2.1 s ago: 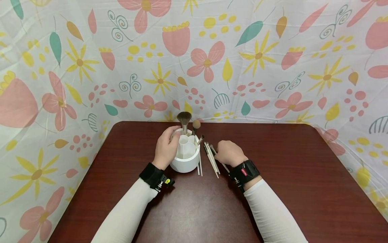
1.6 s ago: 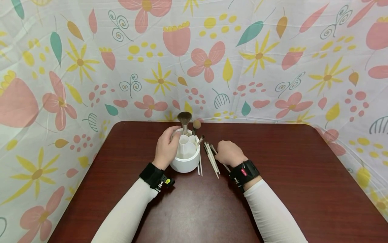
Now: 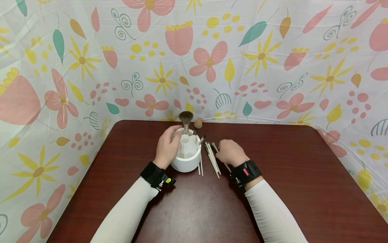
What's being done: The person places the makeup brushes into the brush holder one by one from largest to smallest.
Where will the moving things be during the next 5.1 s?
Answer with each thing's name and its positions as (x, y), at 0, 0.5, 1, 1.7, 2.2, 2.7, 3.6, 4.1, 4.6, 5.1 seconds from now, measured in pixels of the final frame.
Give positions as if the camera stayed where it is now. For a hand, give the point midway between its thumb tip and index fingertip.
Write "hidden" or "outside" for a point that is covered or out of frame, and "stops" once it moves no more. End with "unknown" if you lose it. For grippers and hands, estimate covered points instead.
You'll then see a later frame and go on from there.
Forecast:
flat dark-bristled makeup brush: (221, 157) (219, 151) (216, 139) (210, 130) (209, 128) (206, 130) (200, 146) stops
right hand: (229, 155) (226, 148) (222, 134) (216, 128) (215, 128) (215, 128) (211, 128) (217, 128) (217, 137) (218, 146)

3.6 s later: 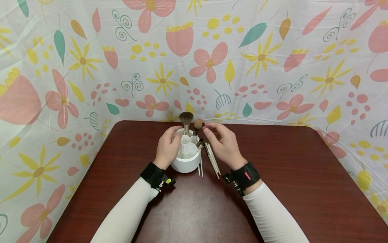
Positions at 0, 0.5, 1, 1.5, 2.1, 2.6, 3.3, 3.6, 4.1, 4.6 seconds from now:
flat dark-bristled makeup brush: (199, 146) (199, 146) (199, 146) (199, 146) (199, 146) (199, 146) (199, 146) (200, 147) (201, 141) (199, 136)
right hand: (211, 129) (217, 128) (217, 137) (218, 146) (219, 153) (224, 154) stops

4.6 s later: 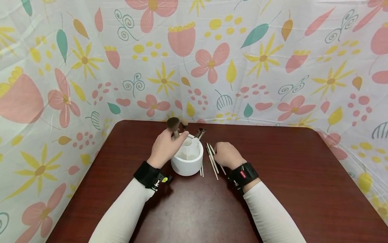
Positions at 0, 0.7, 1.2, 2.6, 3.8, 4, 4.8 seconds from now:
small cream-handled makeup brush: (217, 159) (217, 158) (217, 159) (217, 157) (216, 137) (216, 134) (212, 130)
right hand: (226, 156) (226, 156) (226, 156) (224, 155) (223, 133) (222, 131) (220, 128)

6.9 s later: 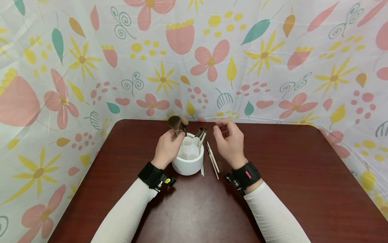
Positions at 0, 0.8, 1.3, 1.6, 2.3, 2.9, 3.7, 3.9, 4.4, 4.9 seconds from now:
slim cream-handled makeup brush: (213, 157) (213, 157) (213, 157) (213, 158) (217, 157) (218, 157) (217, 147) (217, 141) (218, 134) (217, 129)
right hand: (223, 125) (218, 136) (216, 149) (218, 151) (222, 154) (224, 155) (222, 143) (223, 138) (225, 131) (225, 127)

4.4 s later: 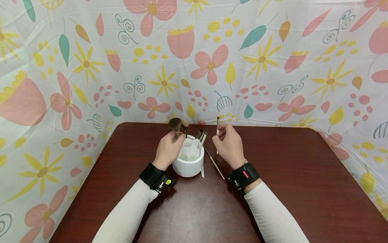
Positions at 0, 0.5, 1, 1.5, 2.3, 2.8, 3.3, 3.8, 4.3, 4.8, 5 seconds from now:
slim cream-handled makeup brush: (218, 135) (217, 130) (215, 128) (211, 130) (207, 132) (205, 133) (203, 142) stops
right hand: (224, 132) (224, 129) (223, 127) (220, 128) (215, 131) (213, 132) (211, 133) (214, 131) (221, 127) stops

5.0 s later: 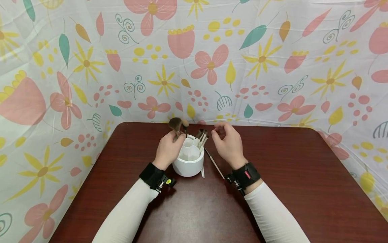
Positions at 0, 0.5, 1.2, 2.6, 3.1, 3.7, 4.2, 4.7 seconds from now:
thin fine-tipped makeup brush: (215, 164) (215, 164) (215, 163) (217, 165) (217, 165) (217, 164) (217, 159) (215, 152)
right hand: (221, 129) (216, 136) (214, 150) (218, 158) (218, 158) (219, 158) (218, 152) (218, 145)

